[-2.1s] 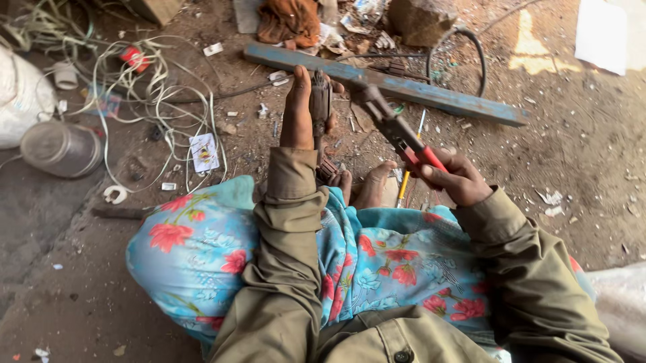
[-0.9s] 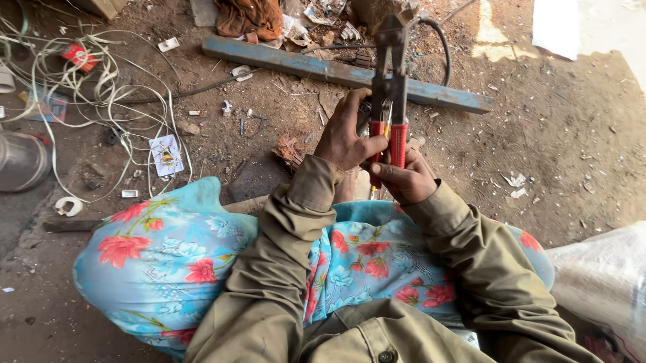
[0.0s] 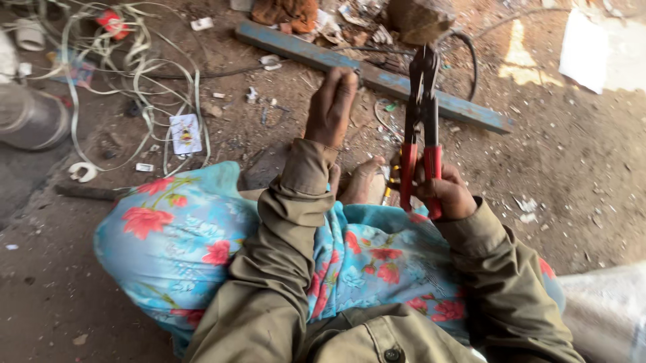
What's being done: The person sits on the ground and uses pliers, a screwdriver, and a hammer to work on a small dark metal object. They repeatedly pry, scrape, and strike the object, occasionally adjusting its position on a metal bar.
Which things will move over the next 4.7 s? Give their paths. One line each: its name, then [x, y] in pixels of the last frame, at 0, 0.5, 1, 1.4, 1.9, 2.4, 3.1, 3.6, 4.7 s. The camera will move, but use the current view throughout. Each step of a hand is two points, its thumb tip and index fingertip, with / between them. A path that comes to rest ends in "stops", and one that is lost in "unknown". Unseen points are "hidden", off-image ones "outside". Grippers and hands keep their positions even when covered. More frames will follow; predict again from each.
red-handled bolt cutters: [422, 126] [388, 151] [390, 150] [388, 150] [382, 151] [382, 151] [388, 155] [389, 160] [383, 163]
small dark metal motor armature: [356, 95] [334, 77] [318, 103] [317, 101] [316, 111] [345, 91] [312, 120] [306, 124] [336, 98]
left hand: [350, 76]/[355, 83] [320, 65]/[329, 65] [346, 70]/[339, 70] [352, 74]/[336, 64] [350, 76]/[336, 75] [336, 77]/[337, 78] [343, 76]/[330, 99] [339, 74]/[324, 106] [356, 80]/[339, 101]
right hand: [423, 190]/[419, 179] [407, 208]/[383, 178] [412, 209]/[382, 177] [402, 201]/[385, 172] [390, 204]/[382, 182] [390, 210]/[392, 197] [407, 193]/[386, 180] [413, 196]/[397, 199] [379, 215]/[387, 182]

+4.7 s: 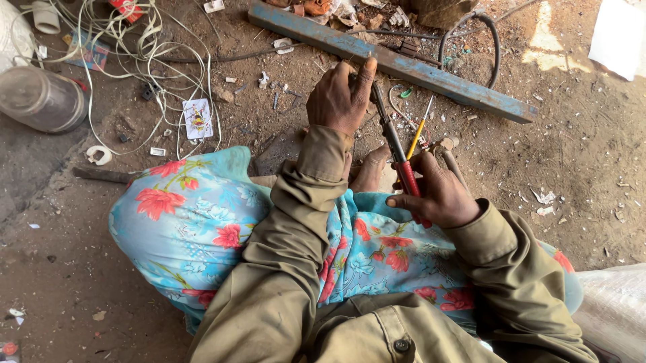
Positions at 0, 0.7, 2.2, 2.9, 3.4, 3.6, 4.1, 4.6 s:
red-handled bolt cutters: [397, 151] [393, 150] [385, 150] [412, 126] [452, 108] [459, 108] [431, 118] [363, 154]
small dark metal motor armature: [350, 85] [361, 87] [339, 90] [362, 112] [385, 141] [395, 138] [339, 96] hidden
left hand: [371, 65]/[354, 88] [349, 67]/[355, 76] [312, 52]/[342, 67] [383, 89]/[375, 106] [396, 170]/[398, 146] [397, 161]/[398, 134] [328, 54]/[348, 75] [299, 45]/[311, 57]
right hand: [392, 204]/[401, 171] [385, 184]/[383, 185] [384, 185]/[365, 173] [396, 162]/[386, 153] [418, 146]/[413, 120] [413, 145]/[419, 120] [418, 155]/[413, 128] [370, 191]/[357, 172]

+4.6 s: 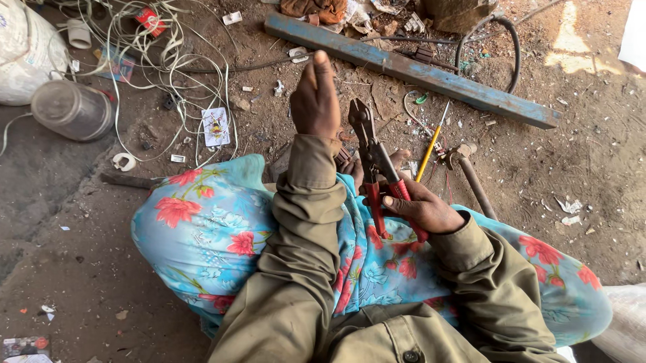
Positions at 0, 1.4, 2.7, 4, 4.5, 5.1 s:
small dark metal motor armature: hidden hidden [353, 114] [340, 106] [341, 110] [334, 117]
left hand: [316, 59]/[328, 69] [336, 66]/[339, 78] [356, 90]/[352, 97] [343, 79]/[340, 92] [349, 80]/[342, 89] [347, 67]/[346, 93]
right hand: [386, 203]/[374, 183] [383, 203]/[378, 194] [389, 196]/[395, 156] [385, 198]/[385, 161] [384, 198]/[384, 163] [388, 197]/[380, 185]

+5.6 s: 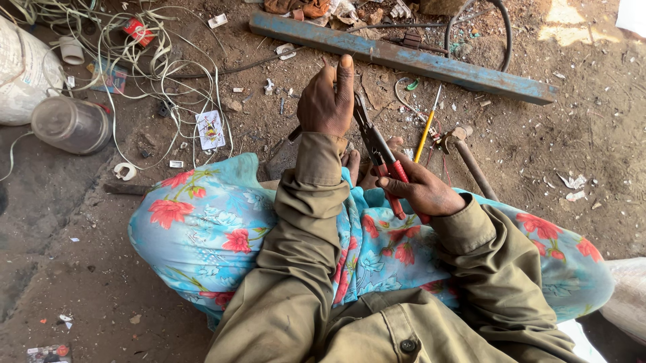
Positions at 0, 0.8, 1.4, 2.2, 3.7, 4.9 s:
red-handled bolt cutters: [380, 153] [375, 148] [385, 145] [384, 150] [407, 141] [391, 146]
small dark metal motor armature: [318, 115] [346, 99] [349, 91] [339, 101] [369, 102] [384, 109]
left hand: [346, 64]/[340, 89] [344, 65]/[340, 79] [359, 72]/[359, 82] [325, 69]/[342, 80] [357, 64]/[380, 85] [288, 59]/[306, 70]
right hand: [385, 184]/[377, 173] [362, 190]/[368, 187] [374, 194]/[372, 165] [380, 194]/[366, 182] [409, 154]/[415, 150] [389, 121]/[398, 130]

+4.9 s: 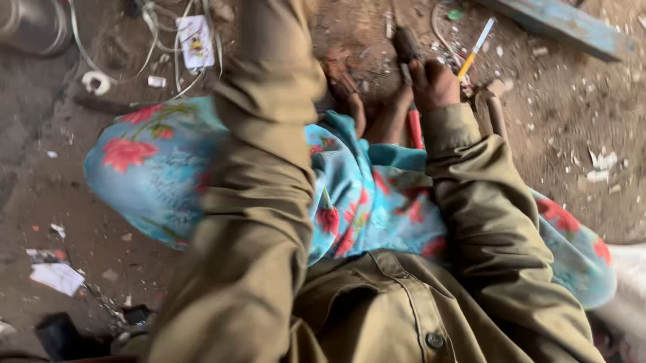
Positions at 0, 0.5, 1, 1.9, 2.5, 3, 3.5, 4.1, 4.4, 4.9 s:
small dark metal motor armature: [406, 45] [380, 34] [366, 31] [351, 45] [352, 46] [354, 46] [347, 43] [353, 43] stops
steel chisel with mushroomed head: [106, 105] [106, 105] [106, 105] [208, 15] outside [348, 19] [327, 58] [332, 27] [335, 20] [337, 32]
left hand: outside [8, 93]/[21, 98] [169, 124]/[160, 115] [210, 26]/[207, 17] [336, 11]/outside [350, 36]/[346, 10] [322, 68]/[320, 47] [325, 44]/[320, 22] [329, 39]/[323, 16] [332, 54]/[323, 28]
right hand: [409, 63]/[417, 75] [400, 44]/[414, 36] [398, 47]/[402, 38] [361, 74]/[369, 65] [350, 78]/[359, 71] [346, 79]/[354, 70] [341, 82]/[348, 67] [350, 80]/[352, 71] [350, 80]/[352, 70] [347, 76]/[349, 73]

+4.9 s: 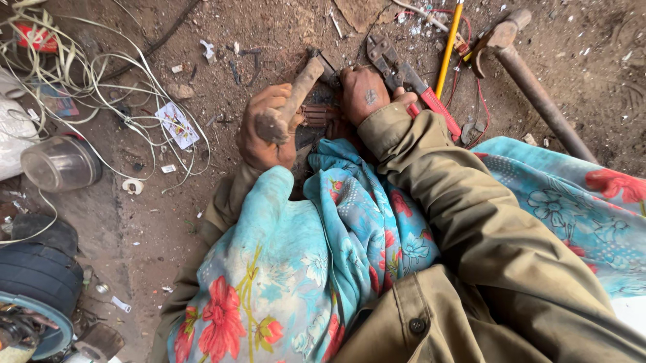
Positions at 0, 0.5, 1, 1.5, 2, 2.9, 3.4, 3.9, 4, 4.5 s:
small dark metal motor armature: [328, 73] [328, 76] [334, 85] [334, 85] [334, 85] [334, 85] [334, 85] [330, 78] [325, 85] [319, 103]
steel chisel with mushroomed head: [293, 98] [304, 84] [329, 79] [355, 37] [363, 17] [273, 65] [260, 147] hidden hidden hidden
long-handled hammer: [538, 98] [538, 98] [515, 61] outside hidden outside [555, 67] stops
left hand: [302, 112]/[281, 97] [316, 89]/[296, 66] [331, 82]/[322, 53] [357, 55]/[344, 16] [366, 36]/outside [287, 60]/[278, 54] [264, 157]/[247, 144] [330, 118]/[322, 91] [339, 103]/[336, 70] [326, 119]/[325, 79]
right hand: [347, 88]/[348, 82] [348, 83]/[350, 71] [497, 76]/[519, 48] outside [550, 91]/outside [487, 17]/[518, 3] [397, 58]/[397, 35] [346, 91]/[344, 60] [341, 105]/[343, 71] [390, 131]/[399, 114]

